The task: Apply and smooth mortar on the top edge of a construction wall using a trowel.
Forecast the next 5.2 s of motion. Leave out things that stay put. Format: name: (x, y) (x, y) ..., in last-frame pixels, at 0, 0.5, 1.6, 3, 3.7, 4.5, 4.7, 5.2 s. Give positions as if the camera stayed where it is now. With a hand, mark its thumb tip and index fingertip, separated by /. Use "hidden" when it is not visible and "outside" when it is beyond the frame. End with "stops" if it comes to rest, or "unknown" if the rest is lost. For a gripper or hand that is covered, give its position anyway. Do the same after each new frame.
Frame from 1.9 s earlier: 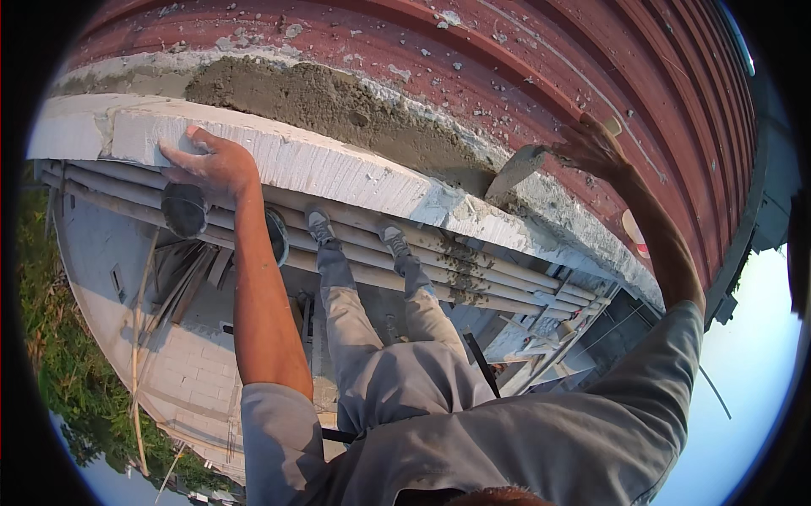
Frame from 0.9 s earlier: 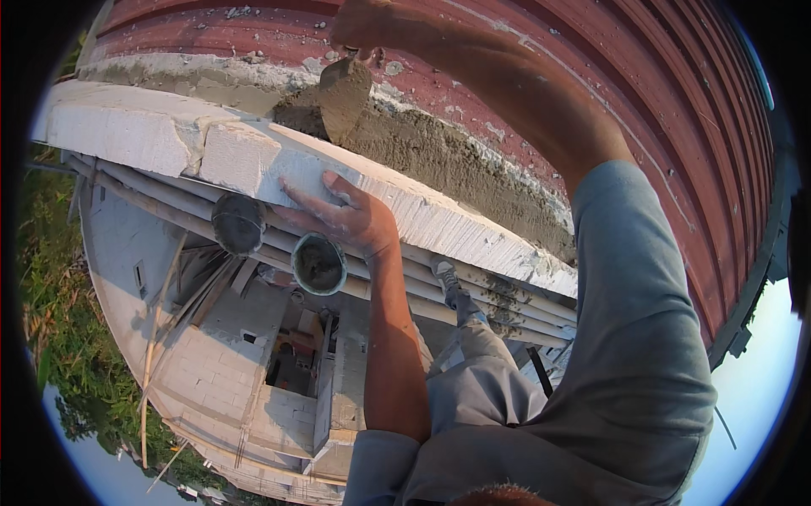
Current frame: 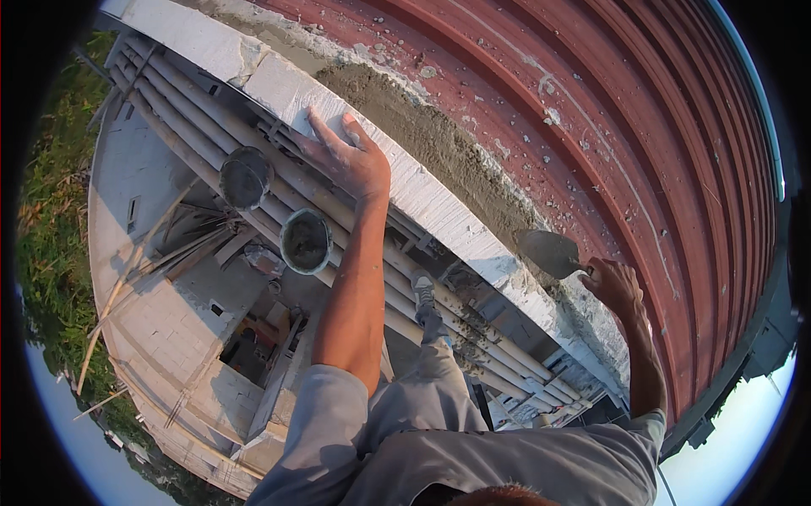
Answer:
metal trowel with wooden handle: (554, 254) (416, 297) (382, 265) (353, 238) (343, 252) (356, 291) (374, 309) (419, 205)
green mortar bucket: (305, 240) (305, 240) (308, 243) (326, 242) (322, 243) stops
left hand: (350, 117)/(307, 111) (324, 184)/(290, 176) (311, 232)/(306, 222) (300, 254)/(303, 248) (297, 257)/(299, 250) (226, 248)/(220, 248) (173, 110)/(157, 112) (220, 32)/(197, 33)
right hand: (582, 278)/(589, 267) (446, 346)/(452, 326) (397, 303)/(402, 284) (372, 247)/(368, 236) (357, 264)/(354, 250) (389, 316)/(385, 294) (410, 357)/(410, 326) (452, 304)/(465, 259)

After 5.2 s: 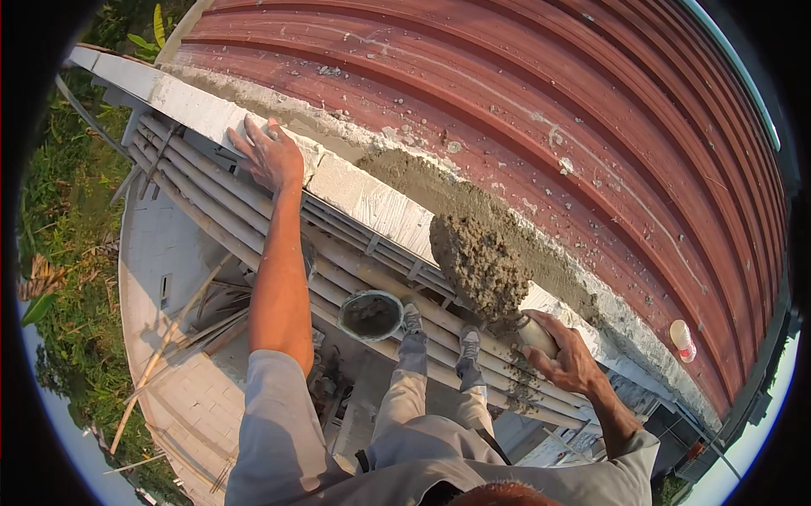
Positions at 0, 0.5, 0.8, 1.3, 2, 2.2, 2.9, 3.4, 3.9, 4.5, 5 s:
metal trowel with wooden handle: (488, 276) (349, 122) (315, 131) (353, 139) (308, 123) (331, 139) (427, 162) (338, 127) (318, 122) (419, 186) (338, 121)
right hand: (527, 352)/(530, 313) (395, 162)/(391, 139) (356, 155)/(345, 136) (403, 170)/(389, 151) (323, 111)/(338, 112) (354, 127)/(366, 133) (475, 163)/(462, 146) (370, 112)/(363, 104) (334, 114)/(341, 108) (456, 191)/(457, 180) (369, 121)/(376, 114)

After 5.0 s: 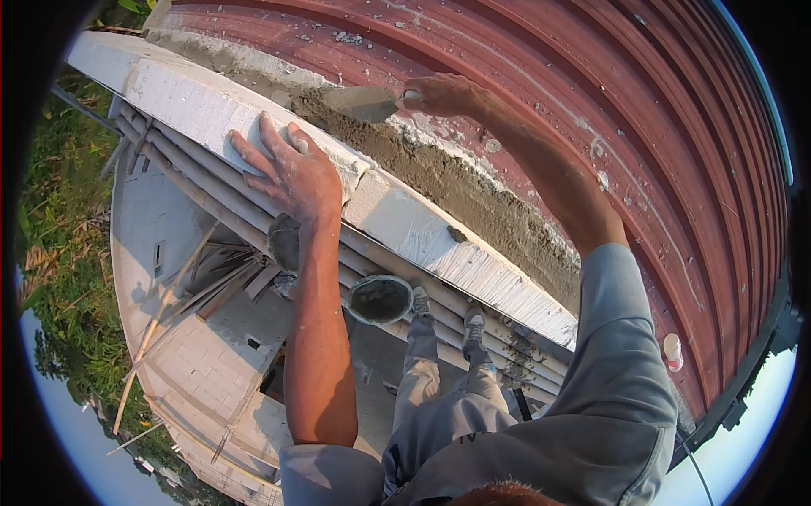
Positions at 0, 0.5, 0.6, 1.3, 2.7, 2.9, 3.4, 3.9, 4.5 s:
metal trowel with wooden handle: (365, 104) (434, 165) (454, 187) (429, 130) (480, 209) (536, 242) (487, 226) (467, 172) (472, 204)
right hand: (404, 109)/(411, 98) (474, 172)/(475, 156) (497, 197)/(497, 179) (465, 102)/(449, 93) (518, 221)/(519, 208) (572, 258)/(574, 239) (557, 226)/(551, 216) (522, 195)/(520, 176) (508, 215)/(506, 201)

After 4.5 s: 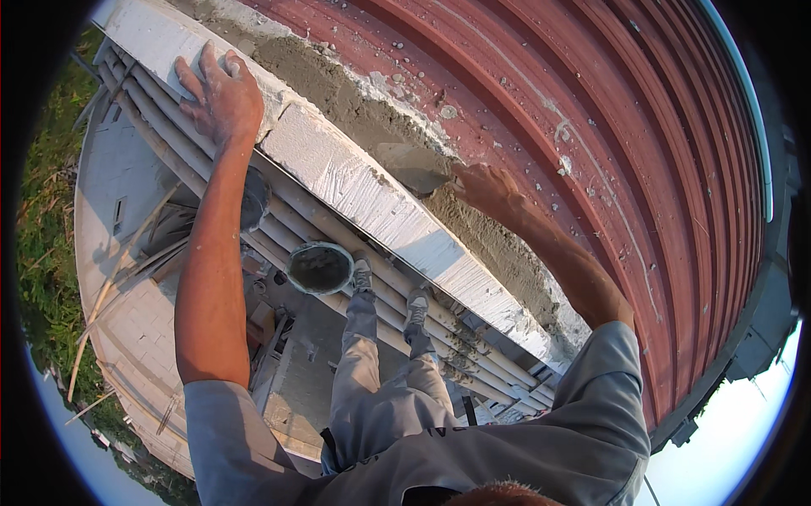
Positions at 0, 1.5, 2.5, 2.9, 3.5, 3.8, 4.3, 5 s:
metal trowel with wooden handle: (418, 168) (524, 279) (568, 352) (566, 354) (569, 341) (585, 302) (435, 320) (393, 332)
left hand: (235, 55)/(208, 45) (222, 51)/(194, 41) (207, 35)/(182, 27) (184, 101)/(164, 99) (343, 400)/(340, 382) (316, 339)/(315, 327) (320, 277)/(306, 271) (312, 276)/(314, 281)
right hand: (455, 184)/(456, 169) (558, 303)/(557, 288) (581, 377)/(587, 371) (577, 379)/(581, 376) (548, 381)/(559, 375) (546, 363)/(561, 350) (434, 368)/(444, 359) (399, 378)/(407, 369)

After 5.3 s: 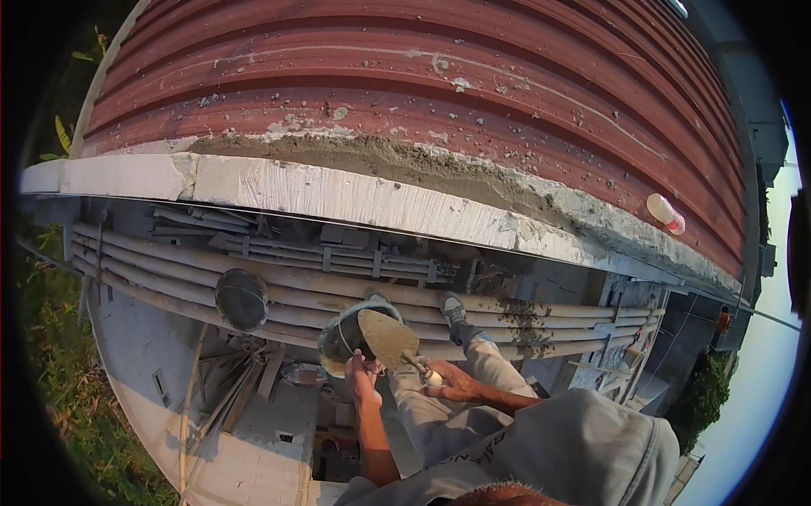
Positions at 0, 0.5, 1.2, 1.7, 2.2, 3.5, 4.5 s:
metal trowel with wooden handle: (392, 340) (511, 292) hidden hidden outside outside outside
green mortar bucket: (351, 339) (532, 313) (689, 321) (688, 180) (531, 49) outside (333, 33)
left hand: (355, 353)/(363, 355) (352, 349)/(351, 312) (235, 154)/(185, 179) (231, 158)/(195, 172) (228, 158)/(189, 173) (224, 192)/(198, 194) (224, 194)/(203, 186)
right hand: (427, 392)/(422, 375) (519, 392)/(517, 372) (772, 342)/(771, 324) unknown

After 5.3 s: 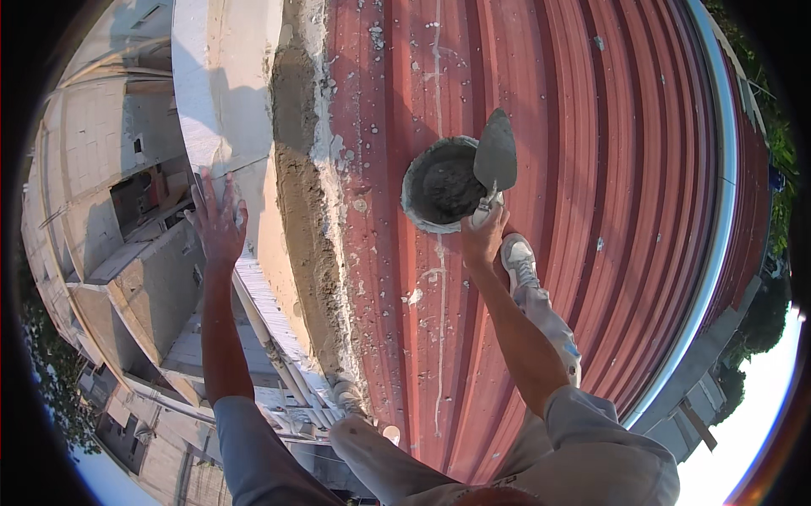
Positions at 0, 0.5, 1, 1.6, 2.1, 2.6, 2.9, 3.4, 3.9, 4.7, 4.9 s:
metal trowel with wooden handle: (495, 157) (482, 124) (515, 173) (661, 253) (728, 325) (735, 212) (737, 92) hidden hidden outside outside
green mortar bucket: (446, 185) (445, 171) (465, 193) (601, 254) (689, 290) (687, 177) (685, 49) hidden outside outside outside
left hand: (240, 204)/(233, 175) (238, 218)/(228, 182) (236, 225)/(226, 186) (431, 449)/(417, 442) (318, 459)/(316, 426) (159, 408)/(162, 400) unknown
right hand: (467, 218)/(493, 201) (470, 188)/(489, 170) (505, 233)/(511, 219) (625, 296)/(630, 286) (706, 325)/(704, 319) (701, 139)/(700, 144) (720, 101)/(719, 104) unknown

